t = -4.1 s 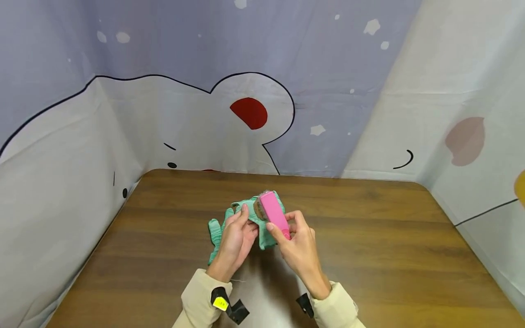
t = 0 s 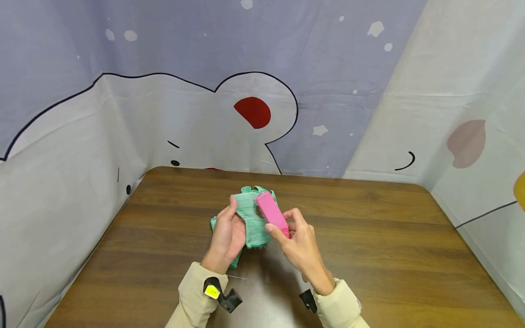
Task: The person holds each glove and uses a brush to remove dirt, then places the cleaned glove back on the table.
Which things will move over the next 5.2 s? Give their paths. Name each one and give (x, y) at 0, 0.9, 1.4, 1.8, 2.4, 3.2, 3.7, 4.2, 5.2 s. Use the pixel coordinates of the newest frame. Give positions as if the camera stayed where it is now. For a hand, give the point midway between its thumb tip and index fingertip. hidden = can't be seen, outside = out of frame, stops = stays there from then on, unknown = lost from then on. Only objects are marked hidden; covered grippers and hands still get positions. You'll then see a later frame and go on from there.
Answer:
pink cleaning brush: (281, 229) (284, 226) (280, 227) (281, 227) (282, 228) (296, 223) (292, 224) (288, 226) (284, 226)
rounded brown dirt patch: (260, 211) (260, 206) (261, 209) (262, 211) (259, 208) (269, 203) hidden hidden hidden
left hand: (242, 193) (238, 192) (245, 195) (240, 193) (233, 190) (232, 190) (238, 191) (234, 191) (250, 204)
right hand: (273, 222) (276, 220) (274, 220) (274, 221) (274, 221) (288, 217) (283, 217) (281, 219) (277, 220)

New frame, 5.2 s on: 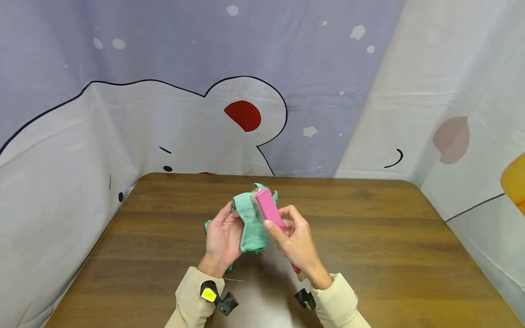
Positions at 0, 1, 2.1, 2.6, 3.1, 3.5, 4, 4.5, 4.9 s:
green knit glove: (252, 219) hidden (238, 225) (246, 222) (249, 222) (249, 225) (250, 225) (252, 229) (248, 228)
pink cleaning brush: (276, 225) (276, 226) (269, 230) (282, 224) (288, 223) (285, 224) (281, 227) (271, 236) (272, 234)
small brown dirt patch: hidden hidden hidden (242, 213) (245, 219) (246, 222) (247, 224) (249, 220) (249, 219)
right hand: (269, 220) (267, 221) (262, 226) (274, 219) (280, 219) (276, 220) (272, 220) (263, 230) (263, 230)

